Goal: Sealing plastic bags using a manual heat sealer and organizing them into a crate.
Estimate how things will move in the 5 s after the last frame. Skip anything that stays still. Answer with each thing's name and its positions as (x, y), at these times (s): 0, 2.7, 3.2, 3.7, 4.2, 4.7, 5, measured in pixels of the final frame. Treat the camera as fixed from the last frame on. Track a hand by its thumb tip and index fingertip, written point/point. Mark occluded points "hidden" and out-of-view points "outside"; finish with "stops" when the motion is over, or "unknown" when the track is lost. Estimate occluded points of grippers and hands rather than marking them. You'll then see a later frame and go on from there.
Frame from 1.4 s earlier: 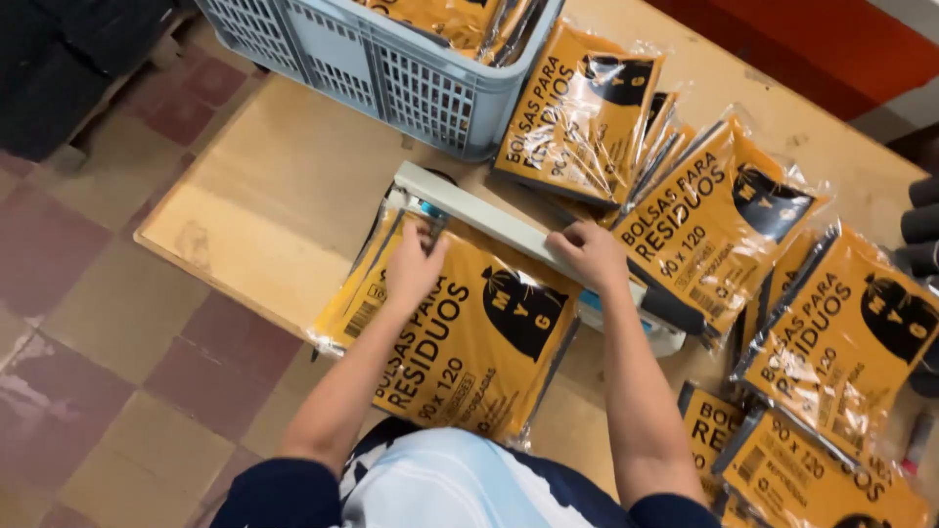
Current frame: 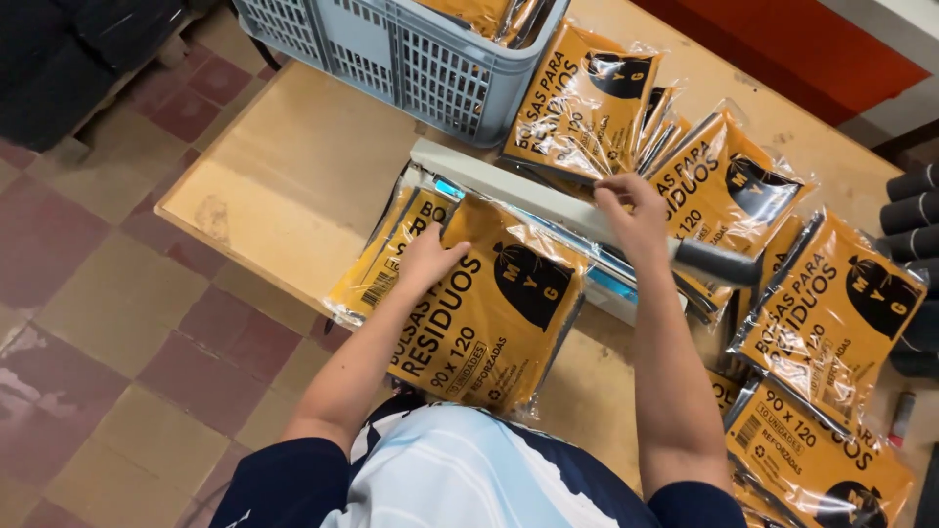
heat sealer lever with black grip: (580, 216) (591, 199) stops
orange trash bag pack: (487, 308) (596, 99) stops
orange trash bag pack: (472, 15) outside (469, 214) (482, 270) (461, 293) (481, 307) (482, 304)
left hand: (472, 242)/(445, 233) outside (377, 215)/(354, 201) (289, 207)/(279, 201) (446, 209)/(430, 210) (476, 209)/(472, 211) (472, 194)/(471, 198)

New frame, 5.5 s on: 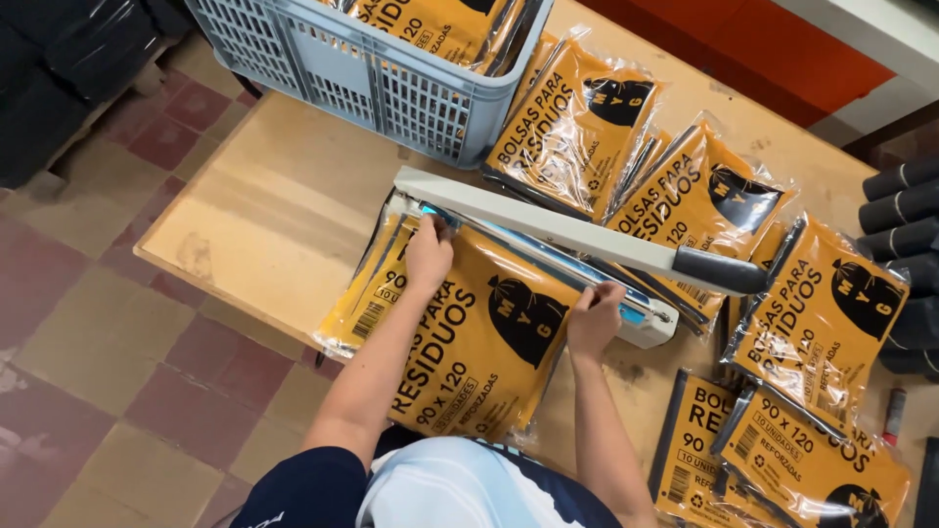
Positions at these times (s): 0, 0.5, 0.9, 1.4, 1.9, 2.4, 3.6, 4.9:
heat sealer lever with black grip: (580, 235) (580, 235) (571, 233) (541, 252) (540, 247) (542, 249) (579, 239) (579, 239)
orange trash bag pack: (477, 337) (485, 333) (483, 332) (477, 337) (472, 339) (475, 337) (462, 327) (570, 119)
left hand: (448, 233)/(445, 228) (444, 225)/(458, 221) (436, 223)/(434, 218) (440, 233)/(434, 228) (466, 284)/(434, 281) (468, 280)/(434, 276) (368, 268)/(366, 252) (306, 50)/(309, 63)
right hand: (589, 290)/(599, 287) (590, 274)/(589, 273) (571, 199)/(584, 205) (547, 235)/(559, 245) (548, 236)/(562, 250) (543, 237)/(559, 251) (505, 342)/(514, 313) (742, 66)/(800, 31)

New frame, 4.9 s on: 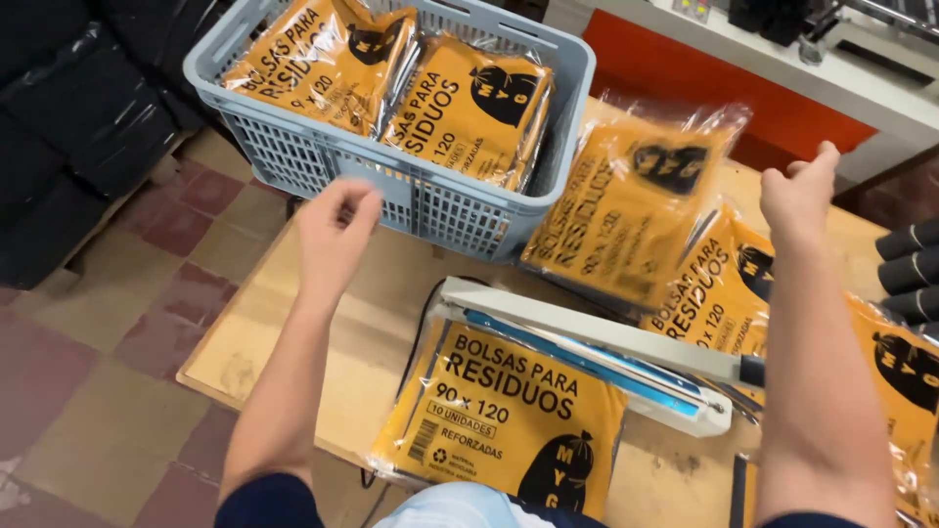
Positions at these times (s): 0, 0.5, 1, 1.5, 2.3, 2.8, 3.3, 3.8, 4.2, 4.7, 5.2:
orange trash bag pack: (469, 110) (472, 114) (473, 118) (532, 69) (519, 455) (521, 450) (521, 441) (529, 435) stops
left hand: (374, 199)/(377, 211) (437, 135)/(416, 115) (439, 98)/(432, 89) (471, 49)/(460, 33) (463, 331)/(463, 338) (473, 366)/(474, 359) (473, 350)/(473, 349) (486, 344)/(501, 335) (487, 337)/(485, 327) (483, 337)/(494, 314) (480, 331)/(479, 326)

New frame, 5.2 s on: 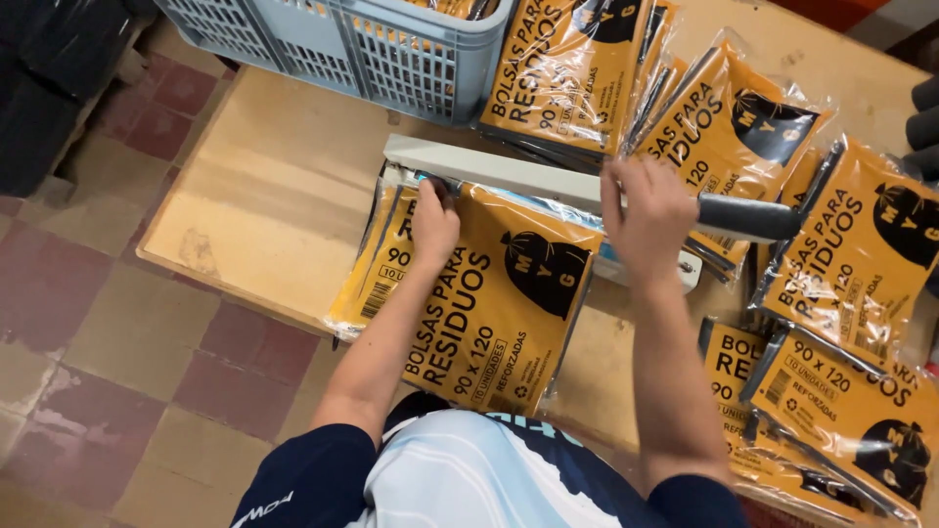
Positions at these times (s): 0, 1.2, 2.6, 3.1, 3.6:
heat sealer lever with black grip: (587, 191) (559, 204) (595, 193) stops
orange trash bag pack: (499, 301) (500, 301) (542, 327) (831, 441) outside
left hand: (444, 199)/(444, 194) (479, 250)/(453, 253) (508, 332)/(504, 323) (598, 424)/(603, 363) (489, 349)/(491, 335)
right hand: (599, 165)/(603, 167) (562, 193)/(576, 204) (575, 358)/(600, 320) (776, 476)/(780, 478) outside

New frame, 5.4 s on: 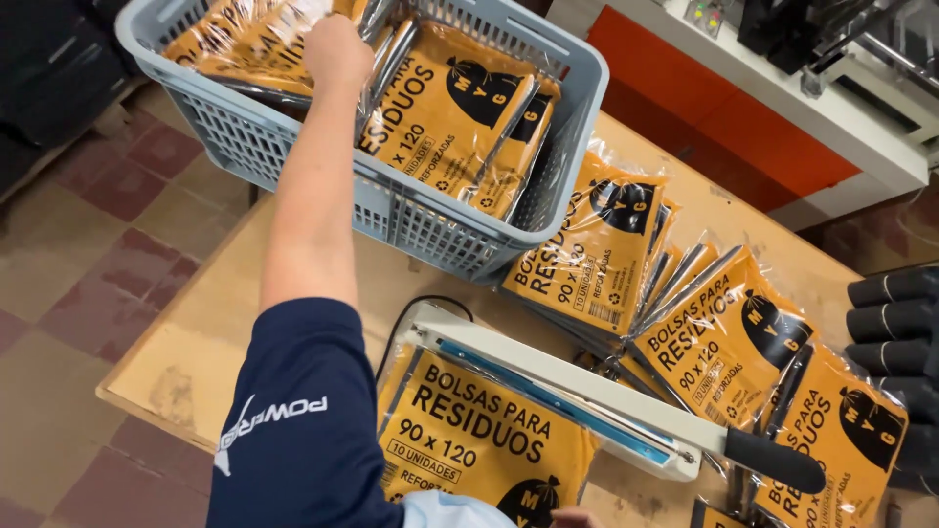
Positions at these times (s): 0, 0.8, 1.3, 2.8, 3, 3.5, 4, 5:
heat sealer lever with black grip: (616, 399) (616, 399) (616, 399) (616, 399) (616, 399) (616, 399) (616, 399) (600, 377)
orange trash bag pack: (279, 44) (586, 343) (533, 486) (483, 483) (481, 477) (488, 459) (492, 443) (492, 447)
left hand: (351, 48)/(352, 57) (548, 493)/(553, 436) (456, 475)/(455, 445) (444, 372)/(449, 374) (446, 367)/(449, 369) (455, 349)/(453, 346) (467, 332)/(453, 329) (459, 329)/(441, 338)
right hand: (564, 508)/(552, 487) (559, 391)/(599, 357) (565, 509)/(584, 486) (584, 429)/(584, 429) (586, 430)/(587, 429) (601, 403)/(610, 405) (604, 382)/(601, 380) (595, 343)/(606, 344)

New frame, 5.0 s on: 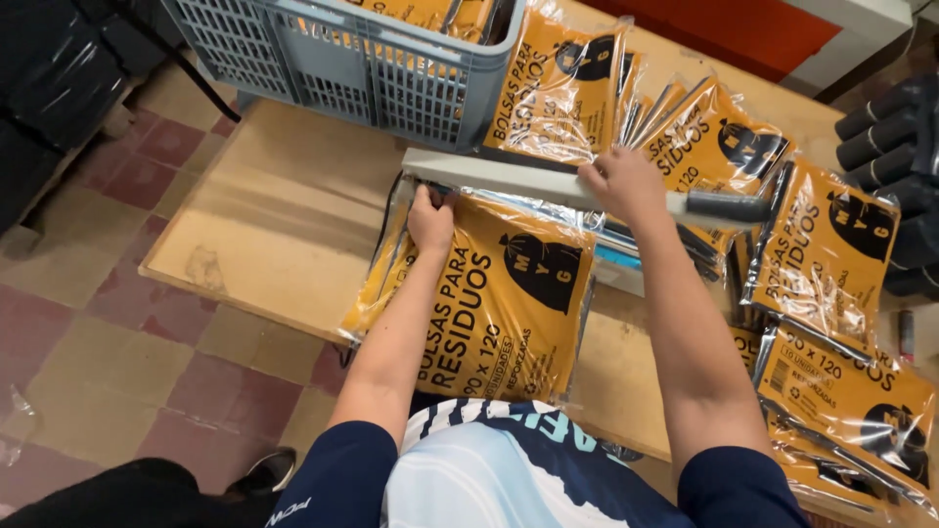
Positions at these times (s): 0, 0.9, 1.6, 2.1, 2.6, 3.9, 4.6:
heat sealer lever with black grip: (584, 191) (555, 209) (558, 212) (595, 184) (606, 194) stops
orange trash bag pack: (502, 301) (498, 307) (503, 305) (502, 299) (501, 315) (563, 288) (700, 160)
left hand: (453, 195)/(438, 205) (472, 206)/(453, 215) (492, 228)/(457, 227) (489, 236)/(467, 225) (483, 274)/(467, 264) (418, 232)/(431, 225) (329, 222)/(338, 216)
right hand: (577, 169)/(589, 175) (566, 198)/(570, 201) (569, 199)/(572, 203) (583, 168)/(575, 162) (526, 200)/(540, 217) (624, 314)/(650, 272) (775, 198)/(790, 194)

